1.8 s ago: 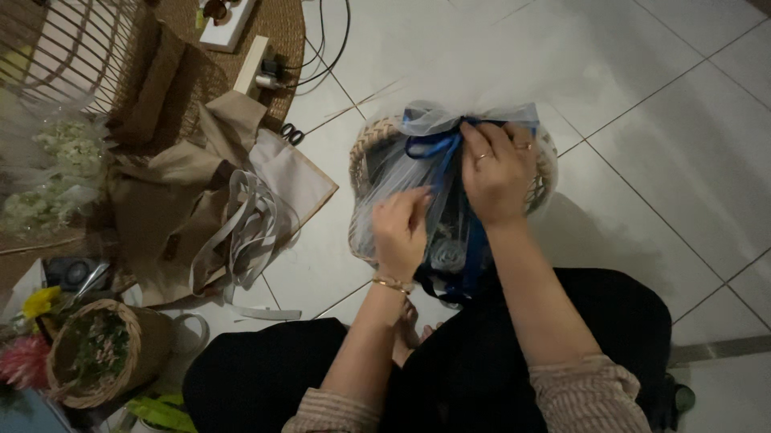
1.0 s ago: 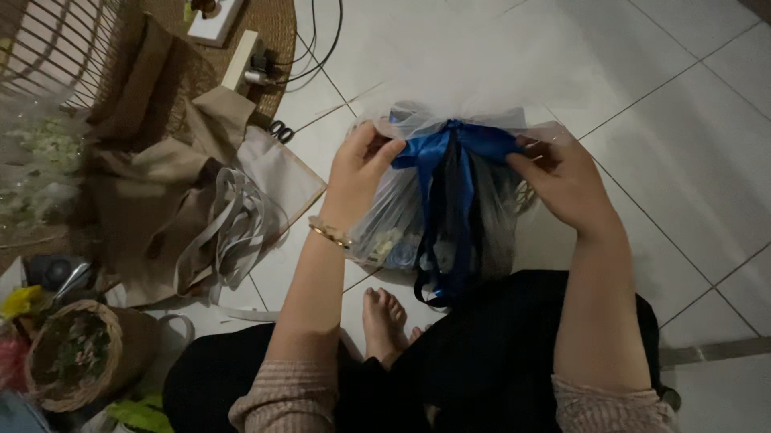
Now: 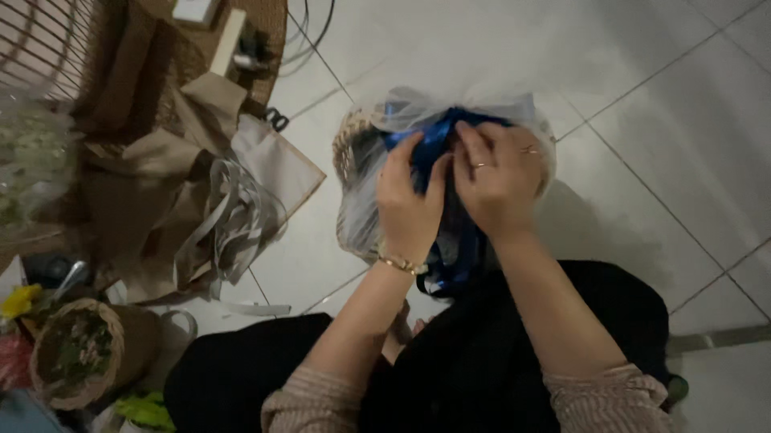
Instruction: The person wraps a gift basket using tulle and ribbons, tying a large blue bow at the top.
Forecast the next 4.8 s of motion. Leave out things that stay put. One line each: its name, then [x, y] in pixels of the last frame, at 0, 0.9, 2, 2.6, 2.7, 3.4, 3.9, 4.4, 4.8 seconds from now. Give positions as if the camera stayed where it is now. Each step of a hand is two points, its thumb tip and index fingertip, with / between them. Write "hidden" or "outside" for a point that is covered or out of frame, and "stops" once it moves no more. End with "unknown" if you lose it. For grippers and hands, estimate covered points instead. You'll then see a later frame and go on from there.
blue satin ribbon bow: [451, 125] [452, 128] [468, 126] [455, 125] [456, 125] [457, 126] [455, 126] [457, 127] [449, 131]
left hand: [445, 156]/[421, 133] [441, 179]/[422, 150] [464, 126]/[468, 126] [409, 136]/[401, 121] [408, 139]/[407, 121] [393, 120]/[400, 119] [380, 120]/[395, 114] [384, 125]/[370, 93] [437, 163]/[406, 143]
right hand: [466, 137]/[460, 126] [532, 136]/[548, 129] [495, 183]/[491, 184] [521, 131]/[528, 103] [517, 137]/[514, 121] [519, 130]/[516, 124] [530, 128]/[529, 127] [553, 133]/[564, 119] [465, 141]/[468, 130]

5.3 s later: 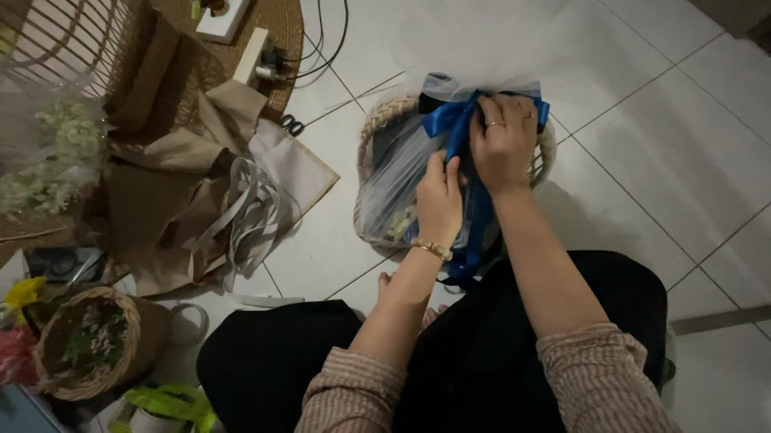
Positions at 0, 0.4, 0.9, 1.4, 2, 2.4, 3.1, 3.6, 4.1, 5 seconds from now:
blue satin ribbon bow: [467, 113] [471, 111] [481, 107] [495, 107] [489, 107] [507, 121] [481, 117] [481, 117] [478, 114] [456, 116]
left hand: [451, 159]/[459, 163] [447, 167]/[453, 168] [442, 149]/[439, 134] [488, 103]/[493, 98] [490, 105]/[494, 99] [529, 133]/[531, 92] outside [396, 106]/[405, 100] [435, 108]/[439, 96] [432, 119]/[420, 85]
right hand: [481, 105]/[481, 100] [484, 102]/[481, 99] [544, 131]/[545, 125] [499, 137]/[504, 136] [517, 131]/[512, 134] [530, 170]/[533, 152] [588, 205]/[585, 202] [549, 248]/[547, 242] [495, 150]/[494, 138] [449, 122]/[449, 112]

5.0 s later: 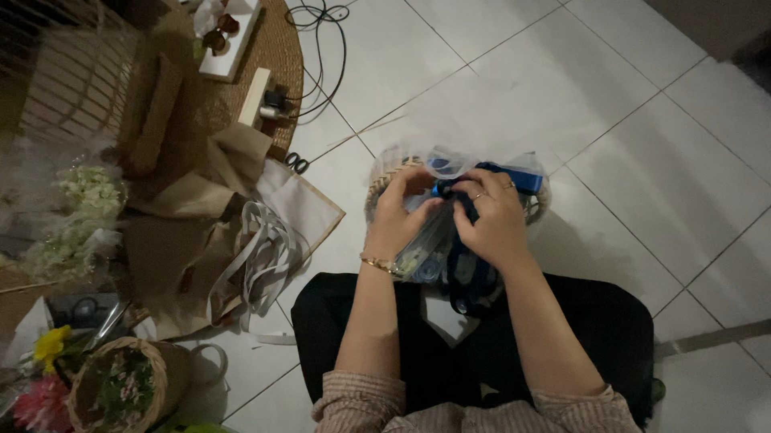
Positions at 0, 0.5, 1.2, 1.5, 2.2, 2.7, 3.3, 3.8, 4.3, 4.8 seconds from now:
blue satin ribbon bow: [460, 180] [462, 185] [479, 178] [478, 179] [477, 182] [476, 181] [479, 181] [482, 181] [474, 182] [476, 178]
left hand: [441, 200]/[430, 172] [440, 195]/[439, 180] [456, 181]/[443, 165] [455, 164]/[443, 156] [440, 171]/[439, 171] [457, 171]/[449, 165] [472, 164]/[468, 166] [446, 195]/[467, 170] [461, 168]/[460, 178] [460, 170]/[462, 166]
right hand: [457, 201]/[456, 193] [451, 200]/[452, 195] [517, 188]/[503, 178] [501, 185]/[493, 176] [487, 200]/[492, 194] [492, 182]/[498, 184] [497, 190]/[495, 176] [476, 234]/[478, 203] [481, 205]/[480, 199] [480, 191]/[469, 186]

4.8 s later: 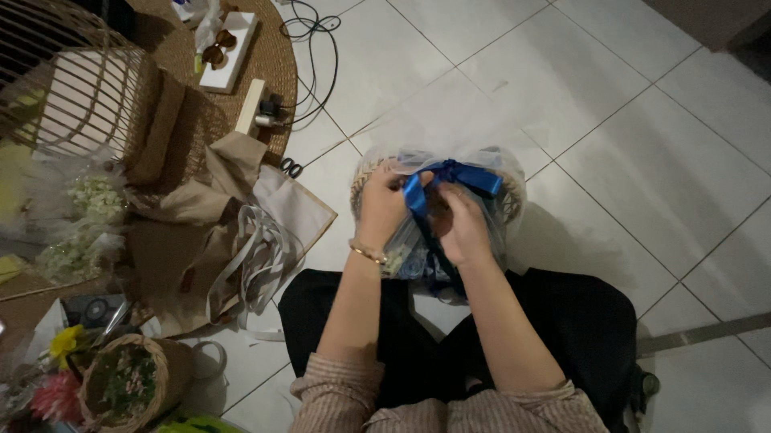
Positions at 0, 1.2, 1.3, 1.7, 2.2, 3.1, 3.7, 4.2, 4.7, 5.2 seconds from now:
left hand: [418, 168]/[422, 164] [402, 205]/[415, 186] [403, 196]/[399, 170] [428, 178]/[429, 163] [417, 174]/[420, 171] [437, 187]/[427, 174] [443, 169]/[431, 180] [440, 184]/[415, 177] [435, 178]/[434, 185] [446, 191]/[418, 169]
right hand: [442, 187]/[433, 183] [448, 194]/[434, 187] [443, 206]/[429, 191] [469, 203]/[464, 192] [455, 175]/[450, 168] [462, 174]/[438, 167] [455, 175]/[452, 168] [488, 178]/[482, 175] [451, 173]/[445, 166] [462, 175]/[451, 171]

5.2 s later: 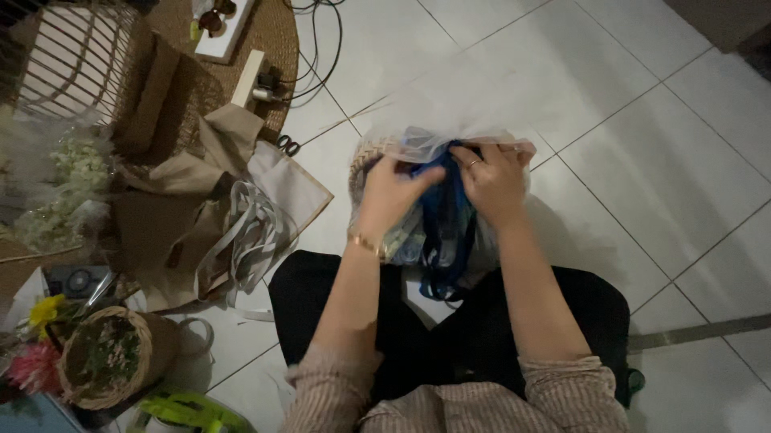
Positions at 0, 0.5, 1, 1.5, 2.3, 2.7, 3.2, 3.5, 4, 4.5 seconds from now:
left hand: [451, 170]/[423, 146] [426, 155]/[429, 151] [419, 147]/[427, 146] [429, 143]/[428, 143] [424, 189]/[412, 154] [423, 180]/[422, 157] [420, 176]/[418, 170] [423, 174]/[415, 165] [403, 157]/[402, 153] [417, 166]/[409, 158]
right hand: [467, 156]/[456, 151] [449, 183]/[450, 180] [452, 177]/[452, 174] [449, 182]/[453, 181] [439, 193]/[448, 183] [436, 193]/[447, 181] [444, 191]/[450, 181] [441, 193]/[446, 181] [458, 185]/[464, 179] [450, 207]/[460, 190]

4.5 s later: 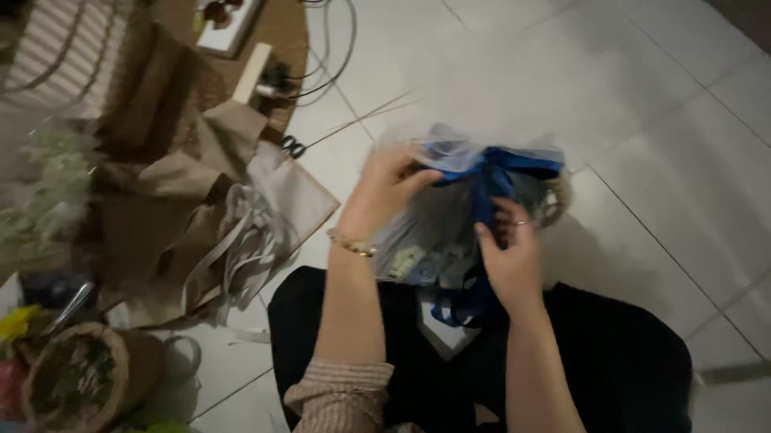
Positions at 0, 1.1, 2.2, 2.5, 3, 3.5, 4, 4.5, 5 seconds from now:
left hand: [445, 175]/[435, 164] [456, 157]/[450, 162] [448, 168]/[450, 175] [467, 188]/[459, 176] [481, 192]/[479, 191] [462, 163]/[432, 151] [473, 164]/[451, 152] [473, 159]/[460, 159] [463, 155]/[460, 147]
right hand: [481, 224]/[494, 204] [523, 170]/[531, 163] [486, 167]/[488, 165] [490, 157]/[475, 156] [482, 157]/[480, 164] [485, 161]/[478, 156] [547, 165]/[541, 167] [495, 160]/[521, 162] [508, 163]/[526, 164]

